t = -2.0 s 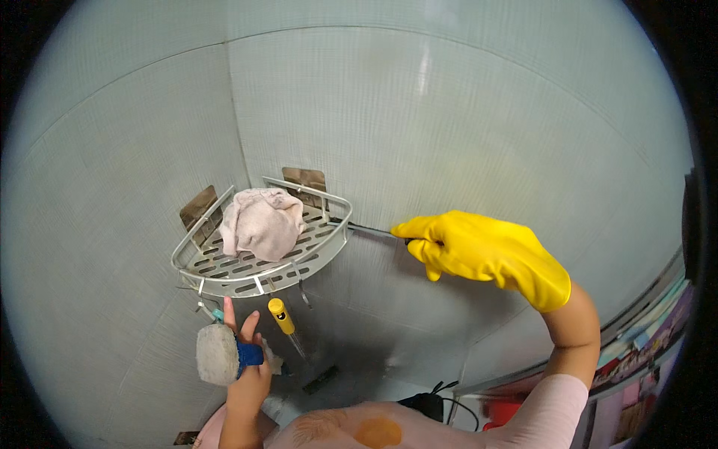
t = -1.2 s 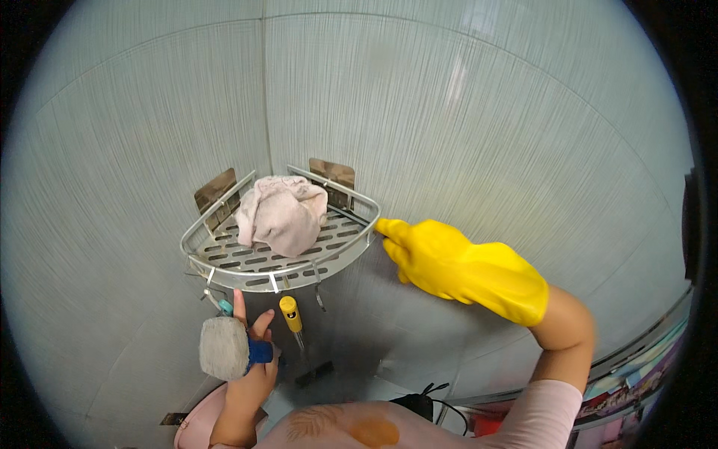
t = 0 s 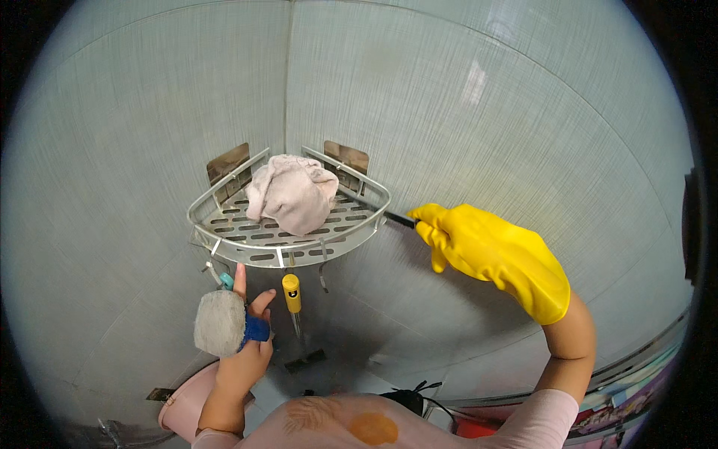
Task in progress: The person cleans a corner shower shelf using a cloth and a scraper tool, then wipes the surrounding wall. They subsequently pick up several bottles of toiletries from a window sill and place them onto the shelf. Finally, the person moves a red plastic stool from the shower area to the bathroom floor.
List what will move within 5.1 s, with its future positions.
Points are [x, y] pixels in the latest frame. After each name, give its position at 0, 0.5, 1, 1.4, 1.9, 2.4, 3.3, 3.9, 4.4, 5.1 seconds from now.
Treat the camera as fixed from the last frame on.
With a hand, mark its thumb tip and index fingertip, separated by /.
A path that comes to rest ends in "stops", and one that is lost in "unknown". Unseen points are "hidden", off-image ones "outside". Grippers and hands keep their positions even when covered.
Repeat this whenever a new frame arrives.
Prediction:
thin black crevice brush: [384, 213] [377, 217] [430, 226] [271, 160] [530, 56] [443, 116] [355, 184] [335, 177] [319, 159] [312, 168]
pale pink cloth: [293, 194] [293, 194] [293, 194] [293, 194] [443, 159] [328, 347] [279, 336] [275, 340] [279, 333] [288, 302]
scrub pad with blue handle: [227, 324] [222, 324] [206, 336] [200, 349] [208, 350] [250, 352] [207, 345] [204, 347] [208, 337] [216, 295]
left hand: [258, 319]/[269, 301] [255, 318]/[266, 297] [241, 327]/[250, 311] [237, 337]/[245, 324] [257, 329]/[252, 316] [334, 370]/[313, 326] [281, 345]/[249, 317] [274, 342]/[242, 318] [282, 341]/[249, 306] [284, 327]/[250, 260]
right hand: [424, 228]/[419, 222] [418, 228]/[415, 220] [474, 247]/[469, 221] [307, 209]/[308, 155] [510, 155]/[490, 104] [387, 299]/[364, 269] [381, 197]/[382, 192] [349, 192]/[353, 187] [345, 180]/[345, 168] [342, 185]/[345, 178]

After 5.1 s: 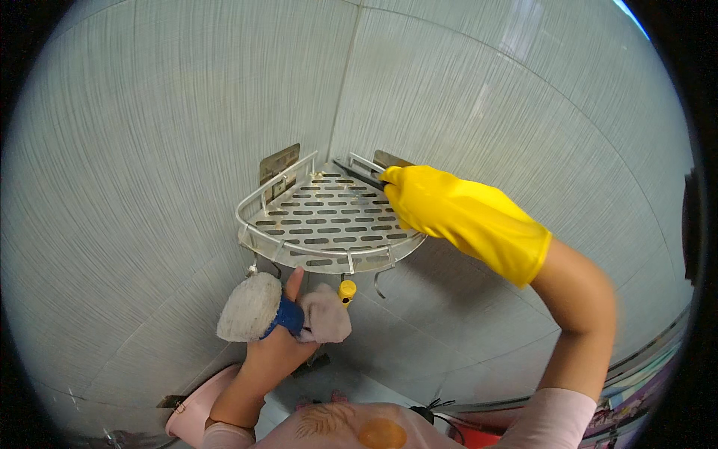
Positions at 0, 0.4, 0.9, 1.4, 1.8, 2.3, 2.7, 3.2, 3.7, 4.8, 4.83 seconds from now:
thin black crevice brush: [368, 181] [352, 187] [356, 181] [347, 191] [365, 184] [325, 212] [291, 226] [297, 231] [318, 235] [346, 247] [346, 246]
pale pink cloth: [325, 315] [323, 316] [323, 316] [325, 315] [325, 316] [323, 315] [323, 314] [325, 333] [301, 365] [286, 375] [286, 374]
scrub pad with blue handle: [257, 309] [256, 311] [257, 313] [258, 312] [258, 313] [257, 313] [258, 314] [259, 330] [239, 372] [228, 388] [228, 387]
left hand: [328, 341]/[297, 273] [326, 339]/[297, 272] [326, 336]/[297, 273] [324, 333]/[296, 274] [325, 331]/[298, 271] [324, 332]/[298, 273] [323, 326]/[299, 270] [325, 346]/[299, 291] [311, 377]/[272, 330] [298, 386]/[249, 348] [298, 386]/[249, 348]
right hand: [402, 201]/[399, 193] [384, 202]/[379, 194] [381, 210]/[380, 200] [373, 194]/[364, 201] [394, 193]/[387, 187] [373, 215]/[357, 205] [351, 228]/[332, 220] [344, 221]/[342, 232] [373, 221]/[370, 236] [399, 221]/[393, 230] [401, 212]/[393, 220]

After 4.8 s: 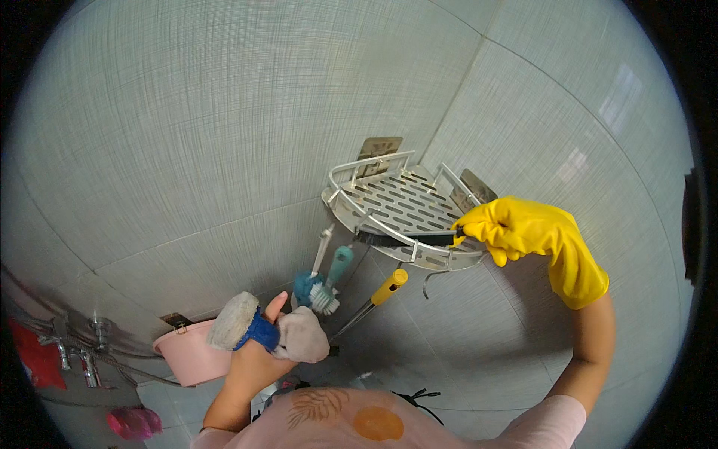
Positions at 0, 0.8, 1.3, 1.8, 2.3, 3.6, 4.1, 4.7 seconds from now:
thin black crevice brush: [412, 240] [396, 224] [401, 220] [386, 219] [377, 203] [411, 204] [431, 197] [442, 197]
pale pink cloth: [302, 336] [303, 334] [300, 334] [292, 330] [295, 337] [283, 339] [286, 340] [286, 333]
scrub pad with blue handle: [242, 323] [245, 320] [242, 322] [235, 320] [238, 325] [229, 330] [233, 330] [233, 322]
left hand: [306, 352]/[281, 297] [308, 351]/[287, 297] [304, 349]/[282, 296] [292, 344]/[271, 295] [298, 349]/[277, 303] [289, 354]/[263, 308] [292, 353]/[266, 309] [293, 347]/[269, 303]
right hand: [471, 228]/[460, 234] [460, 239]/[440, 231] [442, 229]/[430, 230] [443, 226]/[427, 230] [429, 217]/[418, 210] [447, 218]/[442, 214] [462, 212]/[459, 207] [473, 212]/[475, 209]

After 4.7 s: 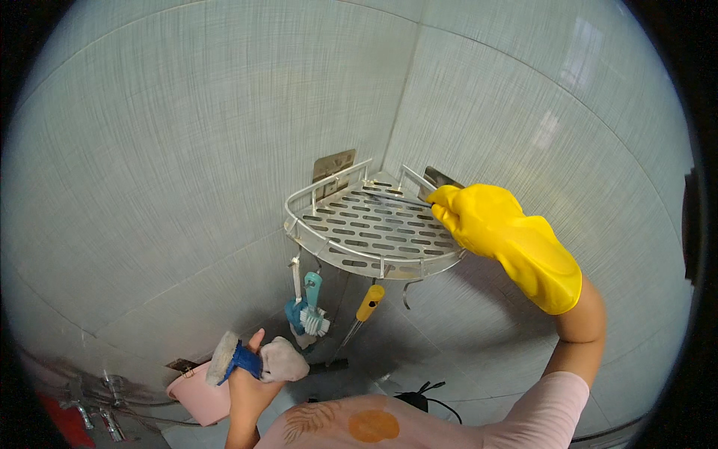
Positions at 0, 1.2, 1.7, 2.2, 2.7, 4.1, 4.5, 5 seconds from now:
thin black crevice brush: [406, 201] [377, 208] [380, 210] [367, 210] [377, 212] [379, 215] [374, 213] [409, 205]
pale pink cloth: [283, 360] [281, 356] [364, 331] [369, 328] stops
scrub pad with blue handle: [231, 359] [226, 348] [298, 315] [304, 316] stops
left hand: [292, 373]/[261, 335] [291, 371]/[262, 326] [363, 349]/[333, 283] [369, 344]/[341, 277] [371, 344]/[343, 276] [372, 341]/[340, 276] [376, 342]/[343, 278] [374, 346]/[340, 274]
right hand: [441, 210]/[444, 205] [431, 234]/[412, 216] [433, 237]/[410, 214] [421, 241]/[397, 216] [435, 250]/[407, 217] [433, 250]/[411, 224] [424, 249]/[404, 221] [447, 238]/[434, 213]

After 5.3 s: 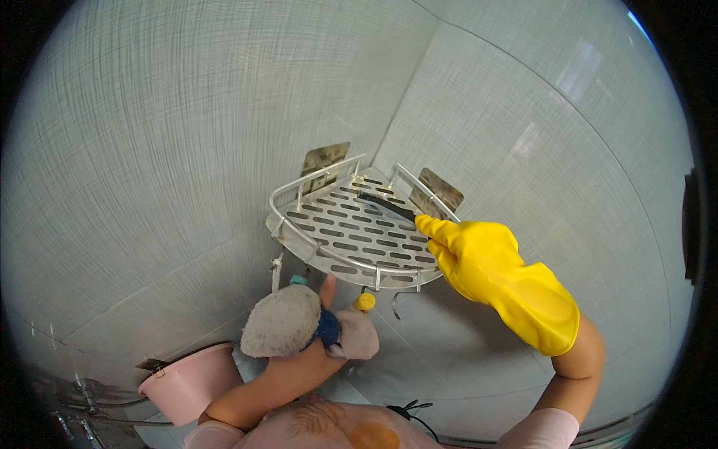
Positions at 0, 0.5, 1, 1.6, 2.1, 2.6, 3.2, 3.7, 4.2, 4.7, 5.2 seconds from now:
thin black crevice brush: [403, 212] [393, 207] [401, 204] [398, 200] [396, 198] [412, 190] [432, 194] [425, 294] [379, 351] [370, 302] [341, 351]
pale pink cloth: [356, 336] [355, 334] [355, 336] [355, 336] [357, 336] [355, 338] [345, 352] [289, 378] [285, 413] [272, 411] [244, 397]
scrub pad with blue handle: [287, 322] [287, 323] [287, 324] [288, 325] [290, 327] [289, 329] [276, 336] [221, 347] [225, 393] [216, 394] [201, 363]
left hand: [357, 349]/[323, 278] [357, 346]/[323, 276] [354, 341]/[325, 276] [357, 342]/[329, 278] [354, 339]/[330, 281] [353, 342]/[333, 285] [346, 364]/[327, 306] [298, 389]/[279, 347] [286, 415]/[270, 382] [273, 415]/[256, 381] [245, 403]/[253, 379]
right hand: [438, 249]/[429, 223] [432, 241]/[422, 219] [434, 238]/[425, 214] [433, 235]/[423, 212] [434, 232]/[423, 208] [441, 222]/[436, 203] [462, 225]/[453, 202] [463, 339]/[429, 323] [397, 387]/[401, 360] [382, 375]/[387, 336] [355, 397]/[364, 371]

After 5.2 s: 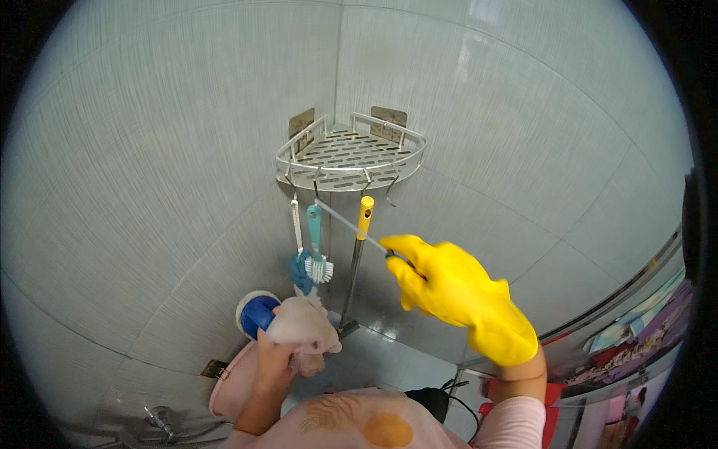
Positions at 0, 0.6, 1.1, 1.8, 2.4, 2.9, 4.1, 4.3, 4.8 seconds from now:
thin black crevice brush: [361, 233] [339, 304] [361, 299] [371, 304] [360, 299] [349, 311] [341, 293] [351, 316] [364, 312]
pale pink cloth: [304, 330] [312, 309] [360, 317] [481, 280] [407, 308] [438, 291] [397, 318] [422, 295] [420, 309]
scrub pad with blue handle: [259, 314] [274, 308] [315, 323] [362, 327] [357, 321] [335, 332] [345, 317] [331, 331] [351, 329]
left hand: [307, 333]/[307, 312] [302, 302]/[316, 290] [353, 319]/[342, 293] [416, 322]/[386, 293] [404, 306]/[392, 302] [385, 312]/[376, 309] [379, 323]/[367, 303] [370, 314]/[365, 310] [398, 324]/[390, 317]
right hand: [386, 264]/[385, 247] [386, 343]/[379, 318] [401, 314]/[394, 307] [491, 282]/[484, 268] [428, 326]/[422, 282] [433, 273]/[439, 261] [414, 318]/[400, 302] [429, 279]/[423, 270] [430, 283]/[433, 269]

